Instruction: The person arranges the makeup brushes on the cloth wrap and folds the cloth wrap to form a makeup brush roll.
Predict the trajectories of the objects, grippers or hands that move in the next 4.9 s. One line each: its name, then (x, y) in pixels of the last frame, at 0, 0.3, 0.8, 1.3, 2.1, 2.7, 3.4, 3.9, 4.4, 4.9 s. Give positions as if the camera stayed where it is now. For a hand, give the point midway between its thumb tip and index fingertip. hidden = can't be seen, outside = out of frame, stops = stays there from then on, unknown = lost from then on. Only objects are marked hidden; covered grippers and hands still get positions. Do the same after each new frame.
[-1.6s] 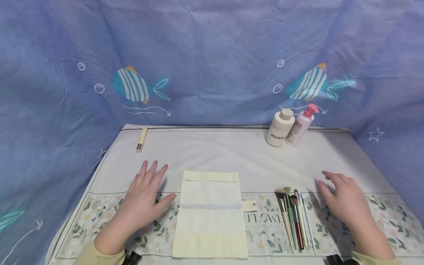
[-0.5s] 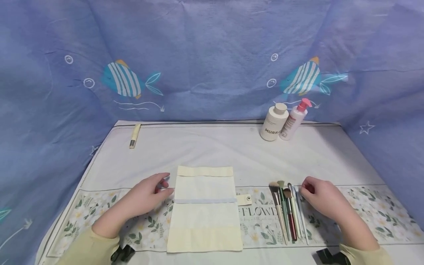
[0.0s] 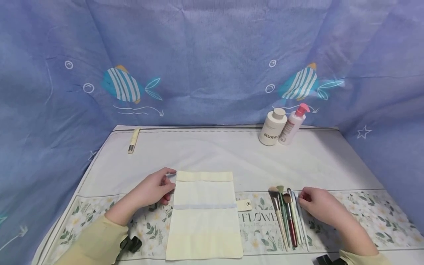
light blue makeup brush with white bristles: (302, 221) (302, 221) (302, 221) (302, 218) (303, 213) (302, 210) (301, 206) (299, 205) (295, 205) (291, 204)
right hand: (301, 203) (300, 203) (299, 203) (301, 201) (300, 191) (300, 192) (300, 188) (297, 188) (295, 187) (292, 188)

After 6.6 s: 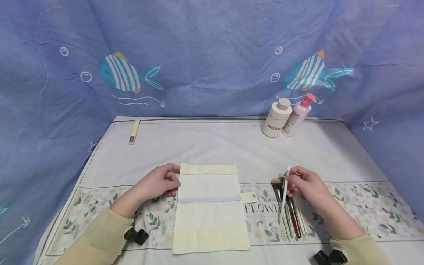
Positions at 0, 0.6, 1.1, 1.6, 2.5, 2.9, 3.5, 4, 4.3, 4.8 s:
light blue makeup brush with white bristles: (284, 196) (278, 193) (272, 190) (265, 186) (254, 179) (244, 176) (238, 176) (237, 174) (238, 176) (238, 181)
right hand: (287, 177) (282, 175) (275, 173) (268, 170) (255, 162) (245, 159) (241, 159) (242, 158) (241, 159) (239, 164)

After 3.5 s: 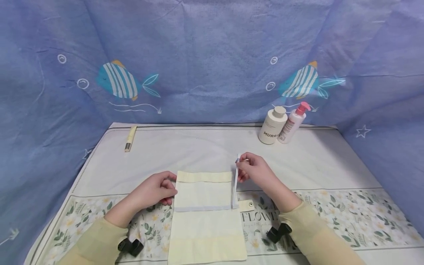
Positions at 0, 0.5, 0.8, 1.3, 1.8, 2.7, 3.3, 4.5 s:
light blue makeup brush with white bristles: (235, 183) (234, 181) (235, 182) (235, 187) (234, 193) (234, 208) stops
right hand: (238, 165) (239, 164) (238, 166) (236, 171) (233, 175) (236, 189) (235, 192) (267, 186)

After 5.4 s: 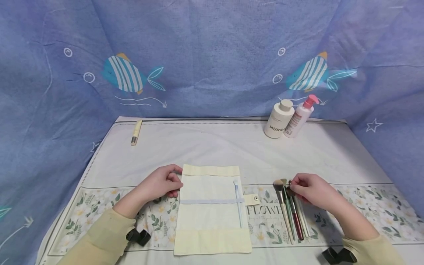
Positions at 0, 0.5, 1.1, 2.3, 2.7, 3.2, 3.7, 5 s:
slim light blue makeup brush: (302, 211) (302, 211) (302, 210) (308, 205) (306, 202) (302, 198) (299, 196) (278, 191)
right hand: (292, 191) (299, 194) (302, 195) (301, 189) (298, 183) (294, 180) (293, 178) (276, 177)

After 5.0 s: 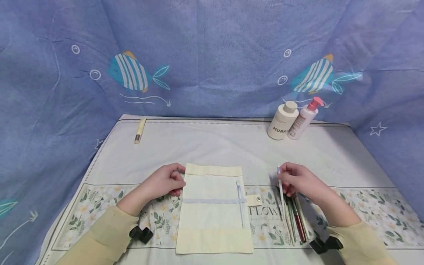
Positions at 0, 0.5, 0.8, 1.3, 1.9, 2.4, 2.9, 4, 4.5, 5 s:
slim light blue makeup brush: (281, 192) (273, 189) (267, 186) (262, 184) (253, 183) (244, 184) (242, 180) (237, 185) (235, 195) (235, 203)
right hand: (279, 178) (272, 175) (267, 172) (260, 168) (252, 168) (244, 168) (246, 163) (238, 171) (236, 179) (235, 186)

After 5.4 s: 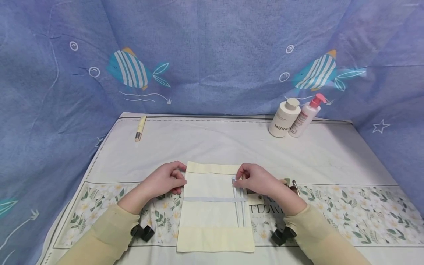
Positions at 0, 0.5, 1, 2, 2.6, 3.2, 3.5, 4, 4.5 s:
cream makeup brush with small dark tip: hidden hidden hidden (304, 209) (304, 209) (304, 209) (305, 208) (308, 207) (307, 199)
right hand: (236, 184) (245, 178) (261, 174) (290, 174) (301, 188) (303, 193) (302, 193) (303, 191) (301, 182)

